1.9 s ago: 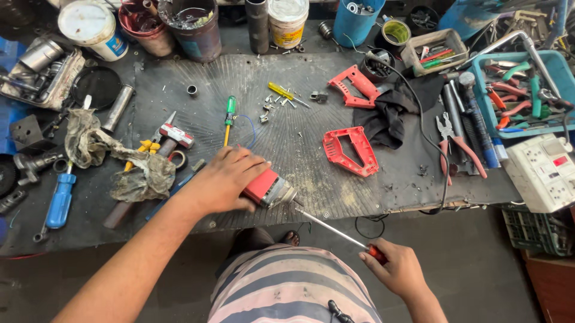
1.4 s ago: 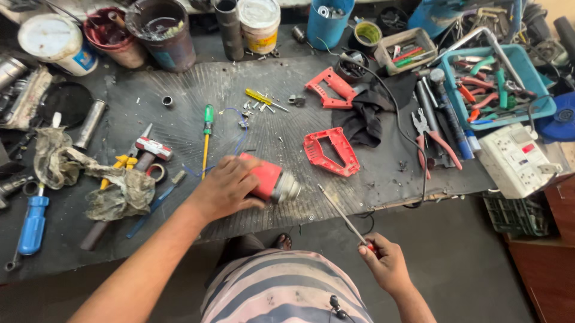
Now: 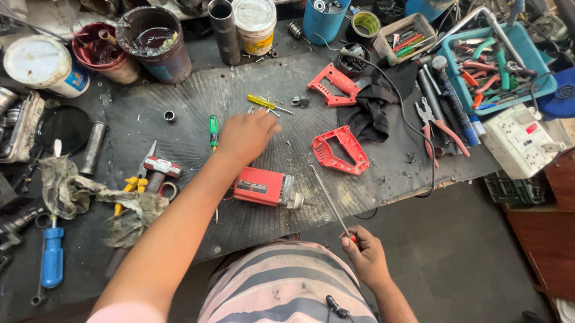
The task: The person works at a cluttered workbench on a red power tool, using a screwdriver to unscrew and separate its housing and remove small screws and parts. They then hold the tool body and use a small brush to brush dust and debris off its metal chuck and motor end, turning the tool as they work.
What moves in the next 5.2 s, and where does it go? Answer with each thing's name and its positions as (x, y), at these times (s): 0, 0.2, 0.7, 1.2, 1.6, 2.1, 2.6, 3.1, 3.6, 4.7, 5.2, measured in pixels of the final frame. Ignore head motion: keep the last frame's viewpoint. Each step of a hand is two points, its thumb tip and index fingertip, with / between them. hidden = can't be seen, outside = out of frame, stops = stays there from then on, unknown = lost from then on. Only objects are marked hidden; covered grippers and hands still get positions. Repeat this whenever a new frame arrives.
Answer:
long red-handled screwdriver: (337, 214) (339, 221) (338, 235) (363, 214) (364, 211) (352, 223) (357, 229) (355, 230) (354, 222) (353, 219) (350, 217)
long metal screw: hidden hidden hidden (279, 134) (298, 207) (305, 226) (310, 231) (305, 227) (299, 213) (294, 203) hidden
left hand: (283, 126)/(275, 122) (283, 102)/(281, 103) (282, 120)/(279, 119) (295, 130)/(287, 126) (306, 209)/(304, 202) (312, 225)/(308, 220) (315, 231)/(313, 226) (312, 229)/(312, 225) (307, 216)/(311, 211) (298, 206)/(306, 210) (331, 217)/(329, 203)
right hand: (342, 239)/(343, 239) (342, 246)/(342, 247) (339, 262)/(338, 264) (372, 238)/(374, 238) (384, 228)/(384, 219) (375, 229)/(372, 223) (380, 236)/(378, 228) (380, 237)/(378, 229) (379, 233)/(380, 225) (380, 236)/(379, 220) (376, 228)/(377, 218)

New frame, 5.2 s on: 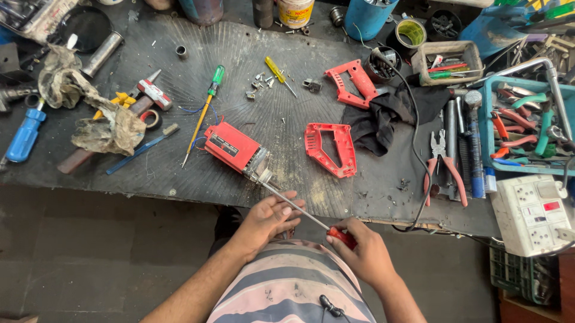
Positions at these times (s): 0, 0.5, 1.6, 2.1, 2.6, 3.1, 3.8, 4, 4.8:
left hand: (288, 207)/(295, 194) (294, 206)/(304, 190) (280, 203)/(288, 202) (244, 188)/(259, 138) (252, 185)/(260, 134) stops
right hand: (332, 239)/(338, 230) (328, 239)/(338, 238) (329, 247)/(330, 240) (336, 238)/(340, 227) (339, 229)/(344, 220) (325, 238)/(328, 232) (327, 240)/(340, 229) (326, 238)/(331, 231) (338, 234)/(343, 223)

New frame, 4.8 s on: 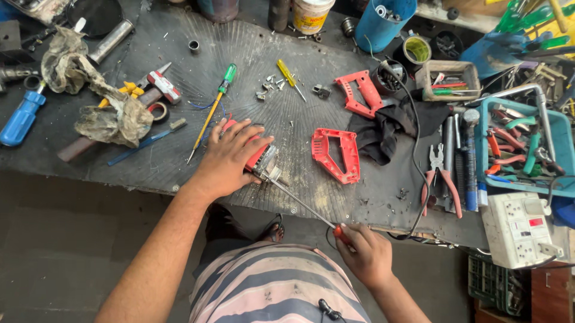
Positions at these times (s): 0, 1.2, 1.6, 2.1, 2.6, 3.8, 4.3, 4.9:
long red-handled screwdriver: (313, 212) (299, 214) (307, 216) (305, 216) (310, 211) (306, 212) (303, 218) (298, 219)
right hand: (339, 239)/(346, 228) (324, 233)/(328, 226) (329, 243)/(337, 234) (324, 241)/(322, 242) (328, 237)/(339, 229) (326, 237)/(335, 227) (326, 235)/(334, 249) (326, 238)/(325, 248)

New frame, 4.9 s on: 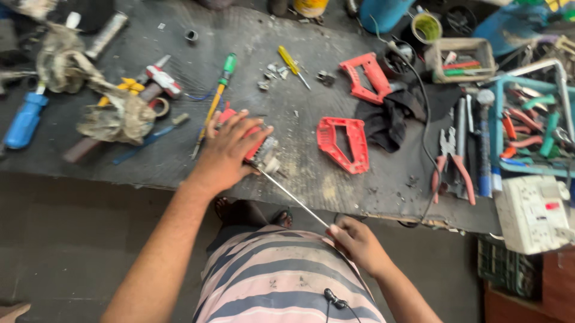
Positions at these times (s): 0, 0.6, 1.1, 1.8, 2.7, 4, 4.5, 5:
long red-handled screwdriver: (306, 209) (309, 140) stops
small blue brush: (151, 139) (156, 135) (247, 198) (266, 180) (263, 183) (262, 182) (264, 187) (236, 223)
left hand: (255, 174)/(270, 128) (163, 153)/(153, 133) (234, 193)/(235, 185) (250, 177)/(279, 137) stops
right hand: (335, 228)/(334, 238) (320, 179)/(330, 164) (232, 207)/(254, 180) (260, 206)/(273, 176) (256, 194)/(277, 178) (259, 198)/(276, 179) (251, 200)/(278, 179) (226, 242)/(241, 218)

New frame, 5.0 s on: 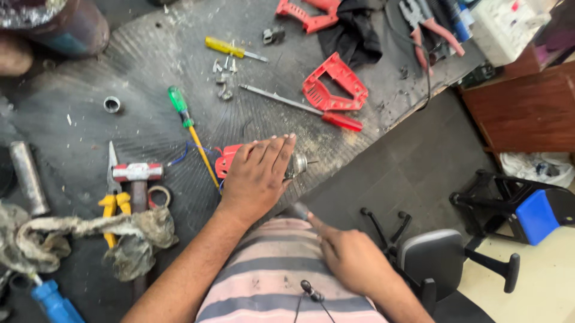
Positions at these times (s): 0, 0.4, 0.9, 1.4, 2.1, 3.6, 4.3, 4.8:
red power tool motor body: (259, 163) (265, 188) (262, 176) (265, 178) (265, 185) (267, 178) (260, 165) (271, 189)
small blue brush: (314, 222) (334, 210) (306, 183) (308, 190) (308, 188) (302, 188) (296, 176) (329, 205)
left hand: (291, 182)/(292, 133) (292, 208)/(285, 158) (290, 194)/(285, 148) (291, 196)/(286, 149) (291, 207)/(283, 162) (291, 195)/(284, 151) (291, 184)/(280, 134) (296, 199)/(284, 150)
right hand: (321, 241)/(311, 214) (332, 224)/(334, 189) (310, 203)/(311, 172) (318, 212)/(314, 177) (312, 212)/(313, 177) (301, 204)/(306, 175) (308, 210)/(304, 177) (325, 216)/(330, 187)

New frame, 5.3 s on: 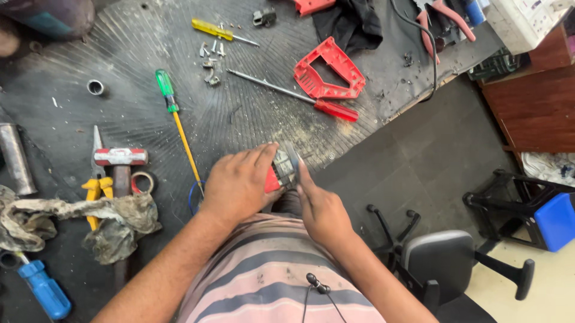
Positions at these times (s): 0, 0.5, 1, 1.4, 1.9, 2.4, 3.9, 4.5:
small blue brush: (298, 177) (304, 189) (303, 185) (301, 179) (304, 182) (324, 201) (308, 188) (298, 196)
right hand: (301, 198)/(304, 168) (303, 201)/(308, 169) (303, 202)/(306, 170) (305, 201)/(306, 171) (308, 204)/(309, 173) (324, 216)/(327, 186) (311, 206)/(311, 180) (295, 198)/(295, 180)

